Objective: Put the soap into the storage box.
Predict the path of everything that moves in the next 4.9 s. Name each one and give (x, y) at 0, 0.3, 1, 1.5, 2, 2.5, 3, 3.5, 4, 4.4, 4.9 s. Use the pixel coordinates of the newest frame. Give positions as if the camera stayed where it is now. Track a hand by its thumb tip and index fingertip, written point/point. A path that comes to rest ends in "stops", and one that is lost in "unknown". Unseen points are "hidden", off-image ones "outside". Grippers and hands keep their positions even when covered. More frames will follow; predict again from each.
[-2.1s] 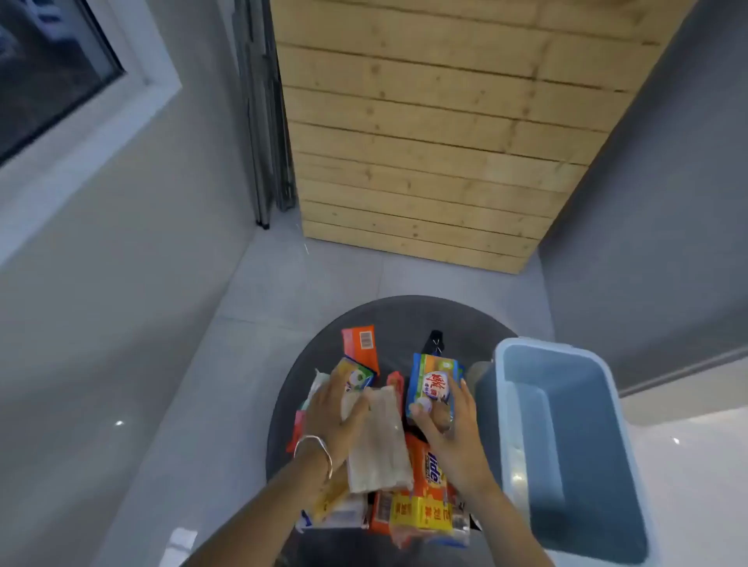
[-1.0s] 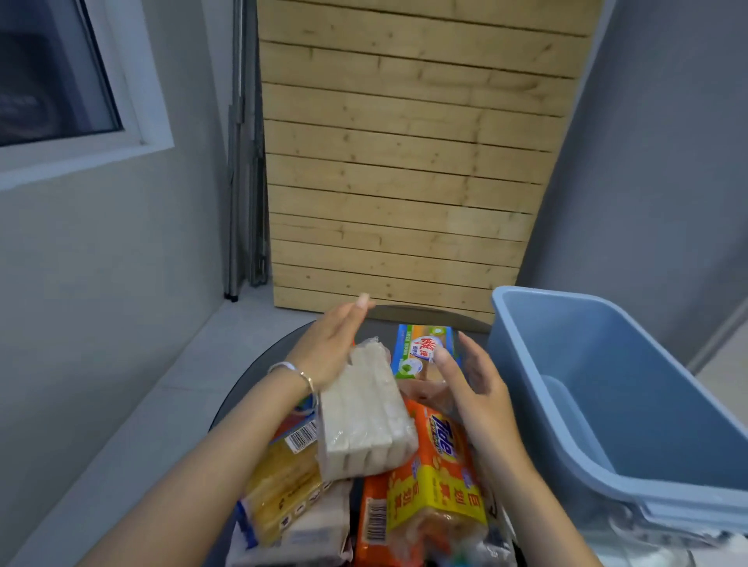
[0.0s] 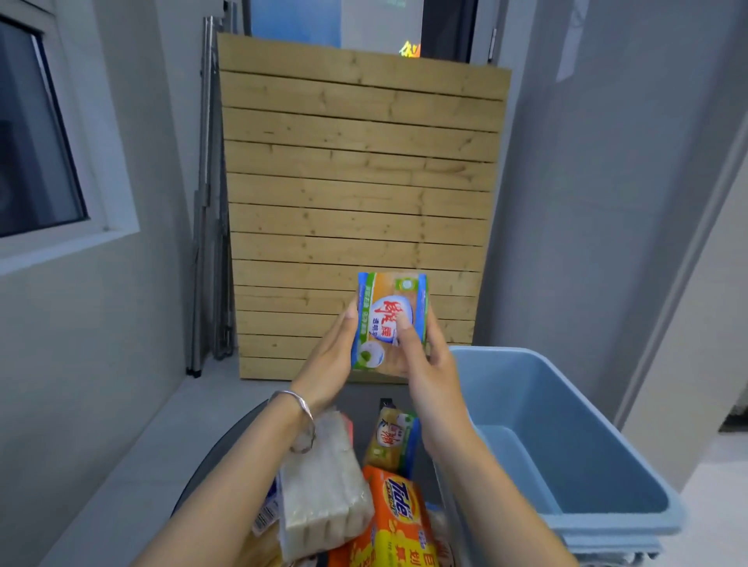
yellow soap multipack with blue-green edges: (390, 323) (478, 310) (493, 412) (485, 436) (485, 432) (492, 447) stops
orange and yellow Tide soap pack: (395, 520) (395, 520) (395, 520) (395, 520) (395, 520) (396, 541) (395, 542) (401, 531) (456, 397) (530, 362) (532, 370)
left hand: (360, 305)/(379, 287) (455, 304)/(455, 270) (466, 381)/(464, 375) (466, 389)/(471, 379) (470, 387)/(470, 379) (428, 544)/(404, 448) outside/(389, 469) outside/(396, 463) (481, 459)/(446, 329) (518, 332)/(476, 325) (483, 335)/(508, 349)
right hand: (397, 317)/(400, 294) (492, 323)/(484, 281) (483, 402)/(478, 395) (471, 420)/(468, 426) (478, 404)/(477, 430) (480, 408)/(461, 399) (477, 447)/(459, 425) (479, 438)/(465, 426) (454, 388)/(442, 369) (527, 347)/(505, 349) (509, 359)/(522, 342)

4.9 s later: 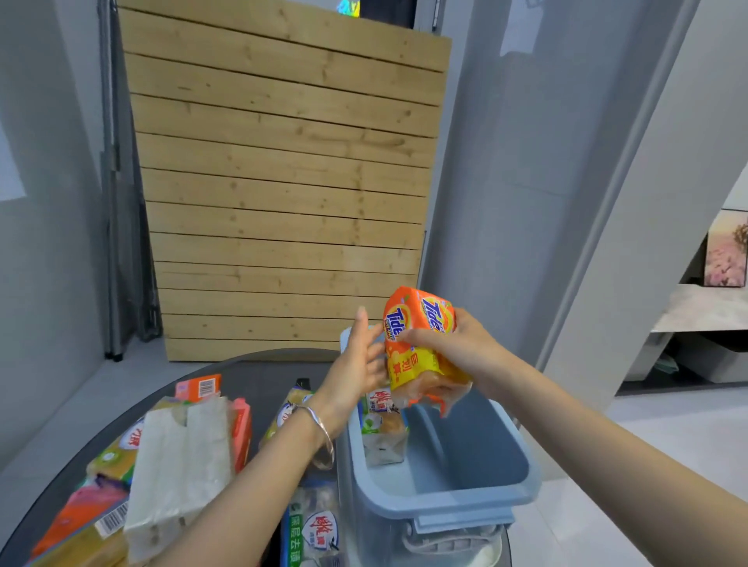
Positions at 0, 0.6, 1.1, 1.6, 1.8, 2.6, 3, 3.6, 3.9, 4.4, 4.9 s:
orange and yellow Tide soap pack: (422, 348) (424, 402) (423, 418) (419, 420) (422, 412) stops
yellow soap bar in blue-edged wrapper: (88, 544) (88, 544) (88, 544) (88, 544) (88, 544) (93, 561) outside (147, 449) (134, 465) (130, 463) (184, 472)
pale soap bar in blue-green wrapper: (313, 526) (313, 526) (313, 526) (313, 526) (313, 526) (313, 526) (313, 526) (318, 538) (307, 542) (264, 479) (226, 423)
white soap bars in clear wrap: (180, 470) (180, 470) (180, 470) (180, 470) (180, 470) (172, 485) (177, 478) (177, 492) stops
left hand: (368, 313)/(399, 328) (360, 370)/(351, 341) (360, 372)/(349, 343) (360, 369)/(351, 344) (359, 366)/(340, 344) outside/(123, 523) outside/(40, 528) (114, 441)/(174, 433) (116, 459)/(174, 439) (124, 473)/(164, 440) (217, 426)/(249, 391)
right hand: (396, 338)/(418, 320) (392, 392)/(431, 363) (396, 427)/(390, 361) (402, 446)/(378, 394) (402, 422)/(388, 368) (195, 539)/(199, 484) (185, 497)/(196, 452) (276, 544)/(321, 477) (271, 551)/(324, 470) (232, 481)/(297, 395) (249, 369)/(272, 329)

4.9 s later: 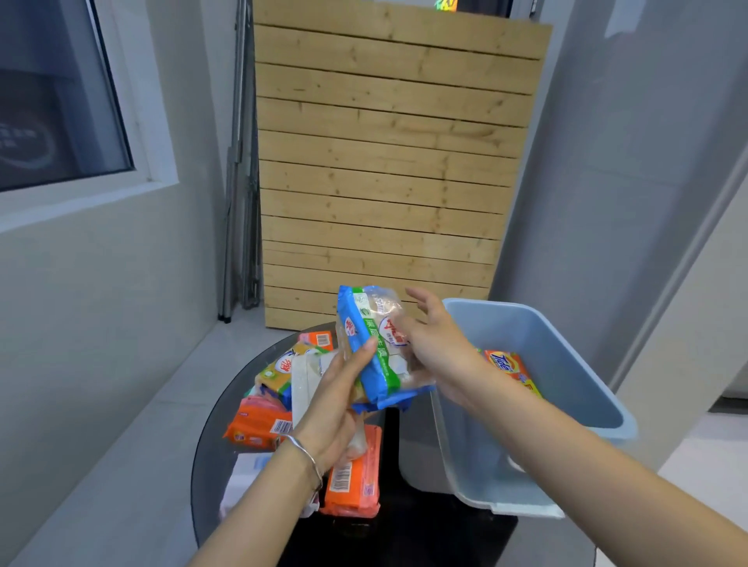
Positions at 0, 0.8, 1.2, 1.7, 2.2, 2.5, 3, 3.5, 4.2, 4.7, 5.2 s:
yellow soap bar in blue-edged wrapper: (354, 374) (510, 397) hidden hidden hidden hidden hidden hidden hidden hidden hidden
pale soap bar in blue-green wrapper: (382, 345) (527, 352) (499, 403) (494, 420) (494, 410) stops
yellow soap bar in blue-edged wrapper: (284, 369) (284, 369) (284, 369) (284, 369) (284, 369) (284, 369) (284, 369) (298, 371) (286, 307) (395, 321) (477, 362)
yellow soap bar in blue-edged wrapper: (396, 370) (396, 370) (396, 370) (396, 370) (396, 370) (396, 370) (396, 370) (390, 375) (379, 284) (411, 271) (490, 317)
left hand: (382, 343)/(389, 330) (467, 333)/(444, 317) (469, 349)/(464, 327) (464, 348)/(459, 328) (465, 344)/(458, 328) (389, 311)/(395, 305) (277, 335)/(278, 340) (311, 366)/(297, 368) (298, 279)/(286, 285) (368, 271)/(402, 286) (488, 284)/(498, 303)
right hand: (394, 310)/(405, 285) (517, 340)/(500, 356) (481, 391)/(469, 410) (468, 408)/(475, 426) (491, 367)/(493, 388) (442, 301)/(433, 321) (363, 317)/(387, 344) (367, 360)/(402, 364) (361, 274)/(384, 269) (389, 267)/(403, 263) (511, 271)/(492, 292)

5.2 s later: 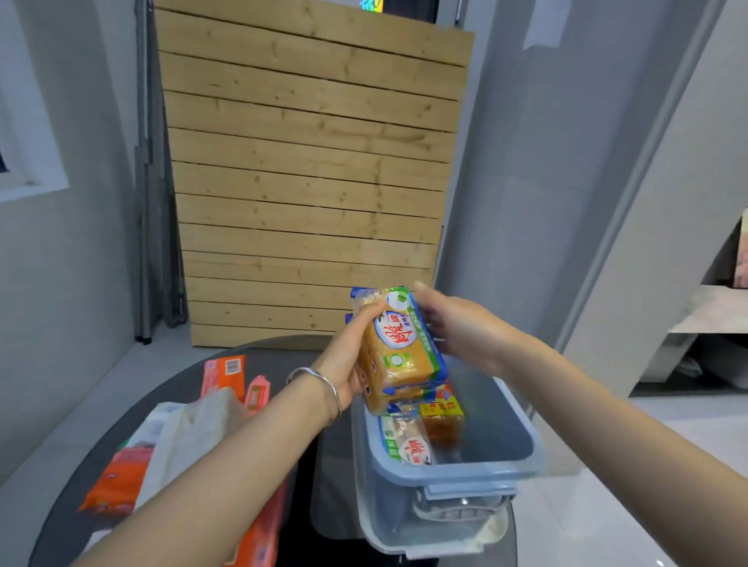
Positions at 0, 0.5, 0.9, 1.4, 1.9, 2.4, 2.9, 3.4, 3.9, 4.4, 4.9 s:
yellow soap bar in blue-edged wrapper: (386, 392) (440, 399) (452, 423) hidden hidden hidden hidden hidden hidden hidden hidden
yellow soap bar in blue-edged wrapper: (399, 339) (443, 343) (466, 367) (458, 412) (448, 440) (458, 446) (458, 453) (459, 459) (457, 458) (452, 451) (452, 451)
white soap bars in clear wrap: (193, 438) (193, 438) (193, 438) (193, 438) (193, 438) (193, 438) (193, 438) (193, 438) (193, 438) (193, 438) (196, 466)
left hand: (394, 304)/(410, 321) (438, 310)/(455, 328) (457, 320)/(470, 349) (390, 359)/(385, 344) (391, 355)/(389, 347) (394, 359)/(393, 353) (396, 360)/(395, 356) (395, 361)/(396, 358) (394, 355)/(400, 353) (219, 384)/(210, 364) (184, 437)/(183, 444)
right hand: (418, 288)/(403, 310) (439, 318)/(425, 334) (471, 344)/(444, 356) (443, 395)/(435, 397) (444, 427)/(426, 428) (438, 434)/(448, 433) (435, 417)/(440, 409) (437, 441)/(449, 438) (450, 479)/(452, 453) (335, 347)/(340, 351) (197, 446)/(231, 455)

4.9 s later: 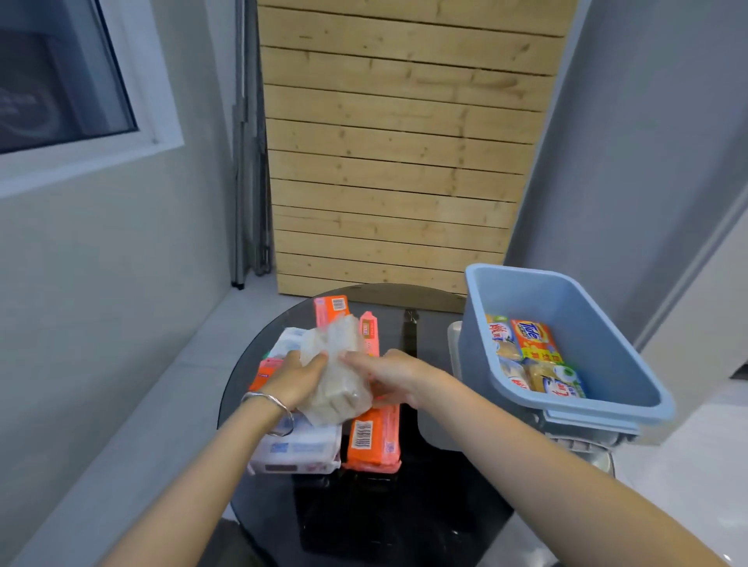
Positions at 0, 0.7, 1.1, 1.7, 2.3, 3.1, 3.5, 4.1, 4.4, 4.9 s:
white soap bars in clear wrap: (335, 372) (444, 255) (532, 257) (534, 262) (523, 302) (524, 310) stops
orange and pink soap pack: (369, 334) (369, 334) (369, 334) (369, 334) (369, 334) (369, 334) (369, 334) (378, 347) (379, 295) (513, 272)
orange and pink soap pack: (374, 438) (374, 438) (374, 438) (374, 438) (374, 438) (374, 438) (374, 438) (374, 438) (379, 429) (391, 353)
left hand: (321, 350)/(314, 358) (437, 245)/(433, 250) (499, 236)/(490, 252) (521, 250)/(505, 259) (481, 284)/(479, 290) (456, 292)/(444, 297) (335, 337)/(311, 319) (376, 412)/(349, 410) (409, 427)/(358, 403) (390, 331)/(388, 349)
right hand: (338, 355)/(355, 370) (470, 247)/(460, 253) (555, 254)/(546, 255) (528, 290)/(535, 239) (522, 327)/(521, 276) (518, 300)/(519, 271) (393, 302)/(399, 279) (372, 335)/(386, 337) (378, 289)/(378, 290) (523, 268)/(508, 271)

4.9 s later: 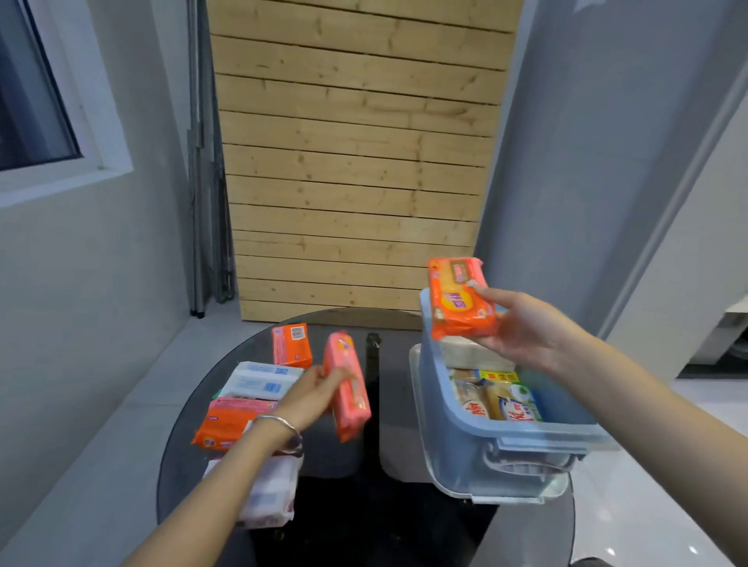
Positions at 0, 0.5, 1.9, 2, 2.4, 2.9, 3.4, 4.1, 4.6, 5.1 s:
orange and pink soap pack: (460, 298) (471, 382) stops
orange and pink soap pack: (347, 385) (371, 333) (538, 367) (529, 380) (522, 386) stops
white rose soap pack: (263, 491) (263, 491) (263, 491) (263, 491) (263, 491) (263, 491) (258, 491) (436, 305) (526, 347) (509, 388)
left hand: (346, 362)/(344, 380) (354, 306)/(379, 318) (471, 328)/(467, 346) (469, 329)/(463, 359) (466, 326)/(473, 353) (321, 382)/(309, 351) (278, 527)/(286, 454) (443, 301)/(409, 272) (452, 302)/(470, 307) (443, 328)/(469, 338)
right hand: (469, 293)/(457, 296) (466, 375)/(460, 376) (529, 404)/(499, 328) (519, 419)/(487, 345) (507, 412)/(486, 348) (447, 324)/(437, 319) (333, 363)/(330, 357) (454, 287)/(423, 296) (526, 340)/(503, 336) (498, 396)/(486, 394)

